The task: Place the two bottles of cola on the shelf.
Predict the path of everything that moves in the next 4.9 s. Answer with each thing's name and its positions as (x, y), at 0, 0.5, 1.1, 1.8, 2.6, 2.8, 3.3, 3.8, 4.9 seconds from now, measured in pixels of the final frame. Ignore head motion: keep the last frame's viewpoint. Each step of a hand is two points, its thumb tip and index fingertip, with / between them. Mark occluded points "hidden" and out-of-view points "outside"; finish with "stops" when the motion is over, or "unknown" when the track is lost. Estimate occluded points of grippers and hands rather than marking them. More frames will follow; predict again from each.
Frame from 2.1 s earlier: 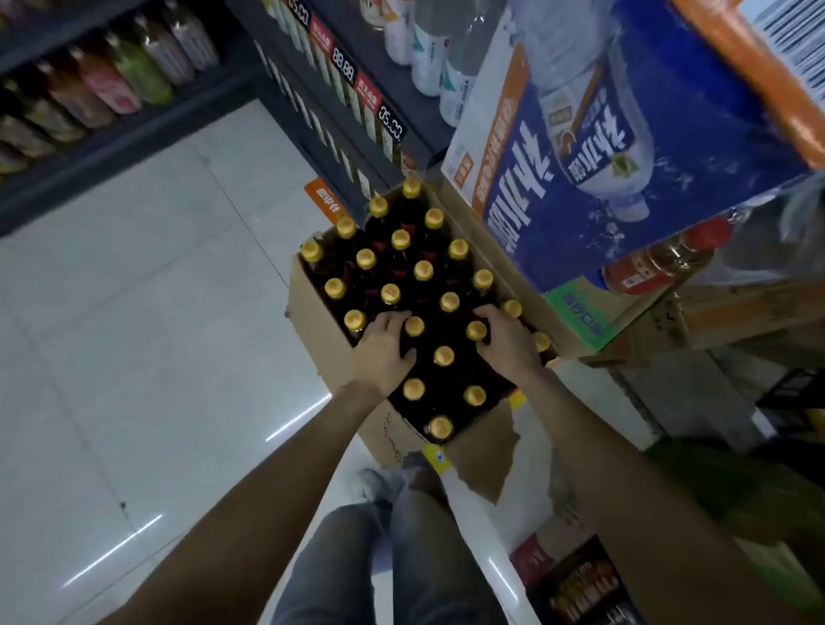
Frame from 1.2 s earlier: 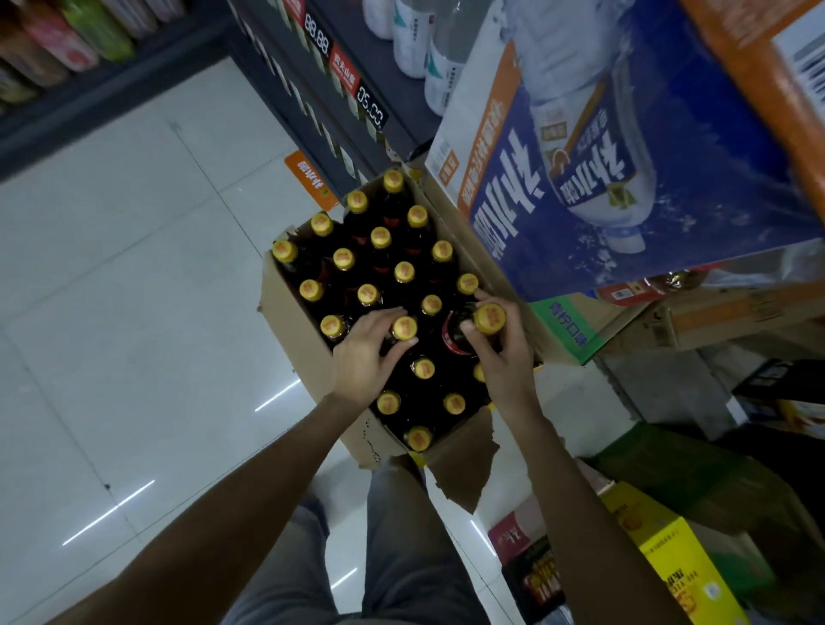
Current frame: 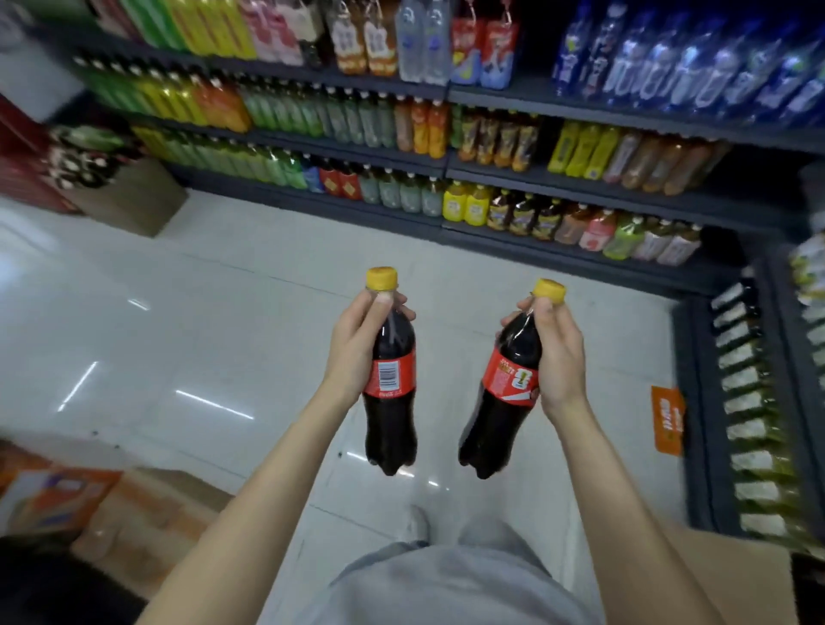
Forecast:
yellow-capped cola bottle: (391, 374) (242, 64) outside outside outside outside outside outside hidden
yellow-capped cola bottle: (512, 379) (332, 76) outside outside outside outside outside outside hidden
left hand: (393, 295)/(405, 305) (234, 8)/(250, 32) outside outside outside outside outside outside (416, 194)/(425, 197)
right hand: (534, 296)/(516, 308) (347, 36)/(342, 40) outside outside outside outside outside outside (457, 249)/(483, 257)

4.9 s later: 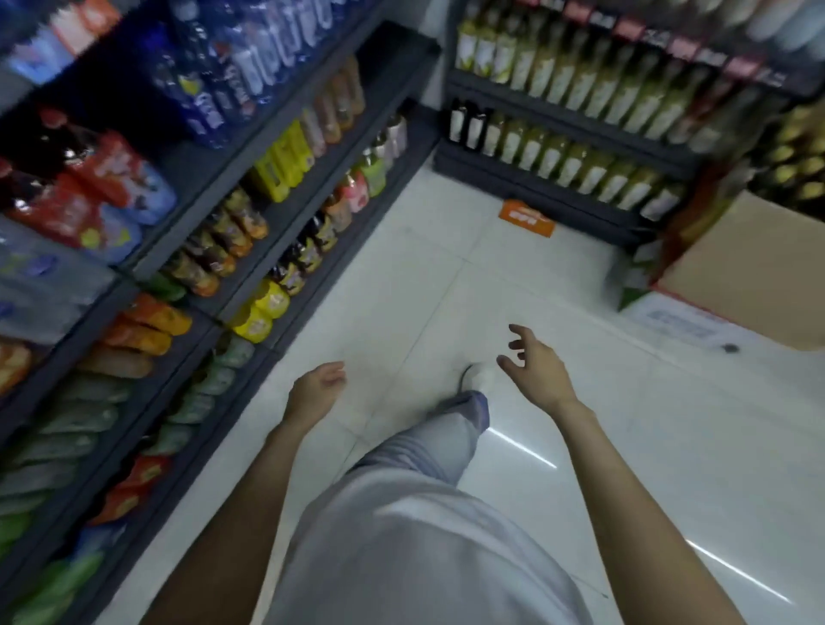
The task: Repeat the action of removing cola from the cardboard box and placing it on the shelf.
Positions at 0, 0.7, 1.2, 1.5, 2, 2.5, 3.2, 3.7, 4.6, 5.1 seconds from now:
yellow-capped cola bottle: hidden outside outside outside outside outside outside (823, 234) outside outside
left hand: (342, 385)/(345, 372) (745, 213)/(740, 212) outside outside outside outside outside (786, 320)/(749, 328) unknown
right hand: (498, 355)/(510, 326) outside outside outside outside outside outside (773, 172)/(749, 193) outside unknown

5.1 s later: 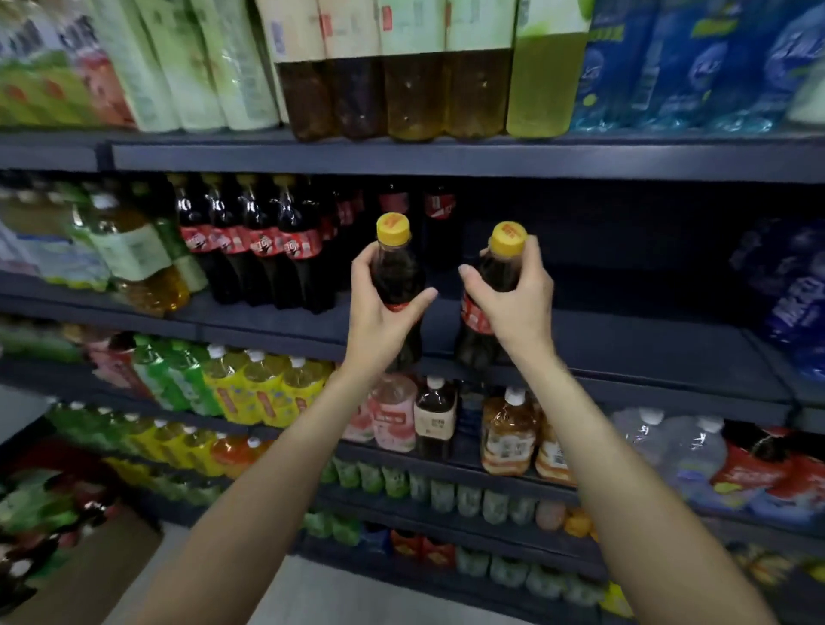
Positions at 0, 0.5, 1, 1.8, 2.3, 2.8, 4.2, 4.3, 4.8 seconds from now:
yellow-capped cola bottle: (400, 291) (390, 267) (406, 235) (411, 220) stops
yellow-capped cola bottle: (487, 302) (461, 278) (482, 233) (480, 214) stops
left hand: (430, 291)/(385, 246) (416, 286)/(368, 227) (428, 255)/(383, 204) (424, 234)/(389, 202) (431, 273)/(403, 246) (620, 549)/(624, 540) unknown
right hand: (464, 265)/(494, 257) (432, 294)/(479, 228) (460, 249)/(499, 223) (470, 246)/(504, 207) (480, 275)/(494, 244) (727, 620)/(737, 591) unknown

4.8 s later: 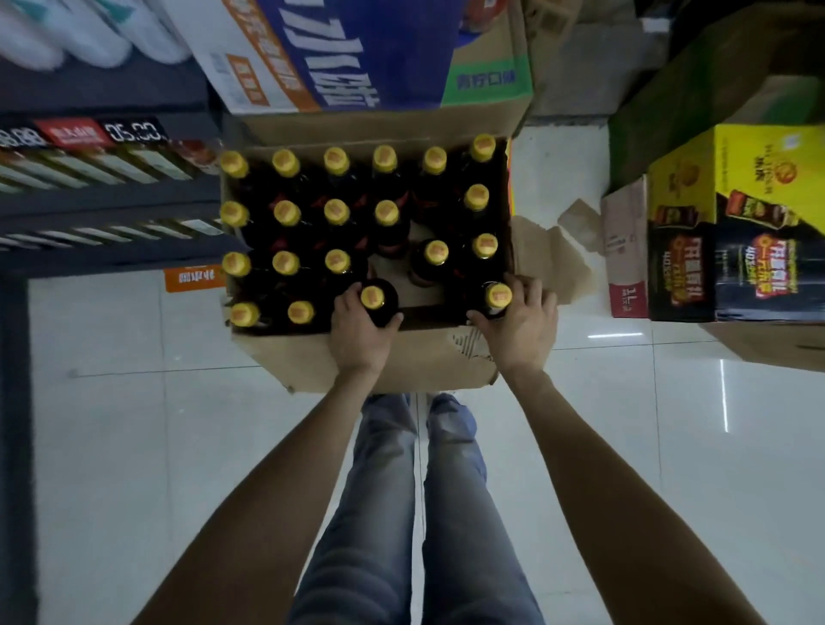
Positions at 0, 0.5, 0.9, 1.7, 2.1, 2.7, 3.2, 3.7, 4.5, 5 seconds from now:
yellow-capped cola bottle: (376, 303) (385, 300) (386, 331) outside outside hidden hidden hidden hidden hidden
yellow-capped cola bottle: (492, 300) (511, 301) (600, 302) outside outside hidden hidden hidden hidden hidden
left hand: (400, 313)/(358, 286) (408, 307)/(367, 288) (410, 346)/(342, 305) outside outside unknown
right hand: (472, 315)/(510, 283) (486, 310)/(527, 275) (589, 293)/(612, 240) outside outside unknown

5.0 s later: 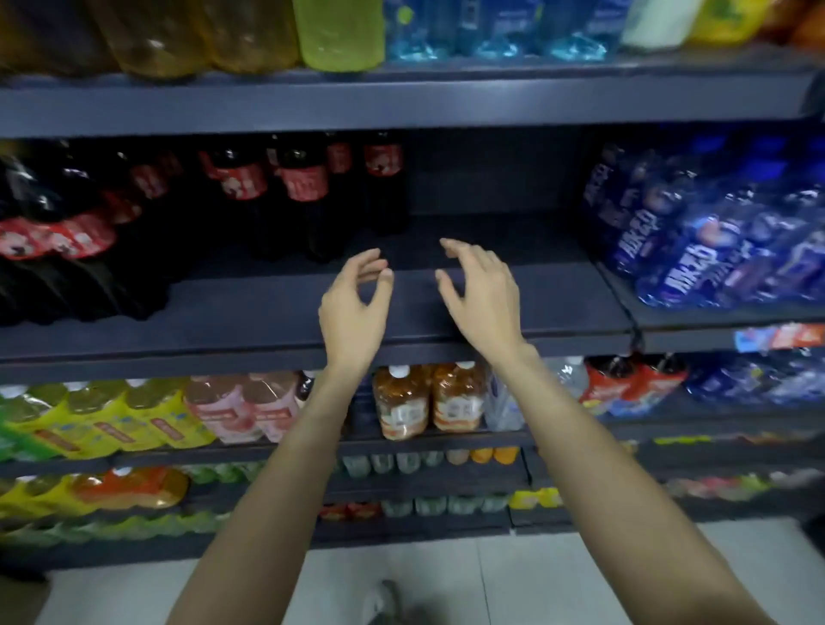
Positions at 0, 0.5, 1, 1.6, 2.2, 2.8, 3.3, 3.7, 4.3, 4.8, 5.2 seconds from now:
yellow-capped cola bottle: hidden hidden outside outside outside hidden hidden hidden hidden (459, 441) (378, 235)
yellow-capped cola bottle: hidden hidden hidden hidden hidden hidden hidden hidden outside (612, 396) (481, 227)
left hand: (385, 268)/(377, 250) outside/(750, 617) outside outside outside unknown
right hand: (440, 268)/(445, 239) outside outside unknown

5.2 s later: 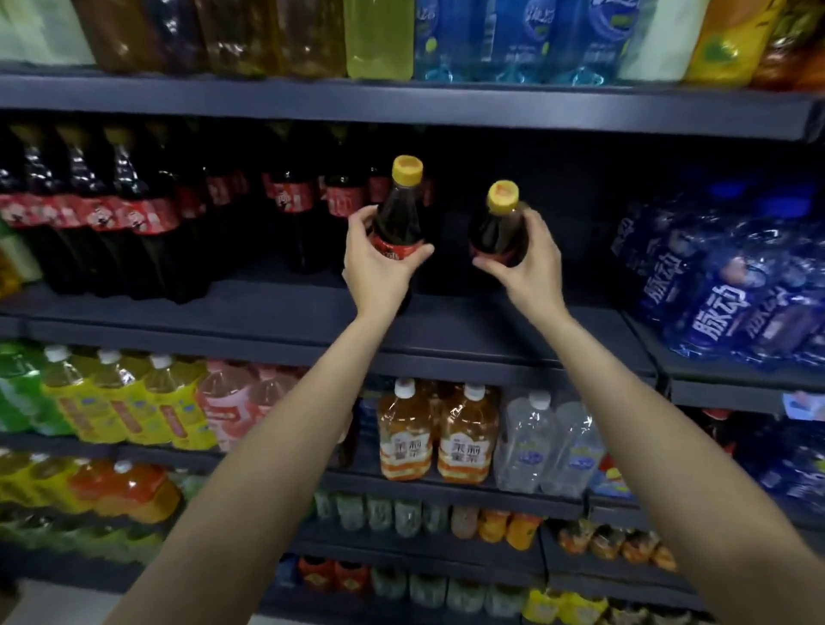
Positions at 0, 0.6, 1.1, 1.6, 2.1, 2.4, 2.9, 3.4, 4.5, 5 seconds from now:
yellow-capped cola bottle: (397, 235) (401, 207) (400, 205) (398, 198) hidden hidden hidden hidden hidden hidden
yellow-capped cola bottle: (498, 245) (464, 198) (462, 197) (457, 193) hidden hidden hidden hidden hidden hidden
left hand: (432, 244)/(381, 214) (415, 237)/(391, 187) (413, 249)/(392, 192) (436, 272)/(424, 242) outside outside unknown
right hand: (470, 261)/(508, 208) (446, 200)/(473, 177) (454, 238)/(480, 193) (482, 266)/(487, 239) outside unknown

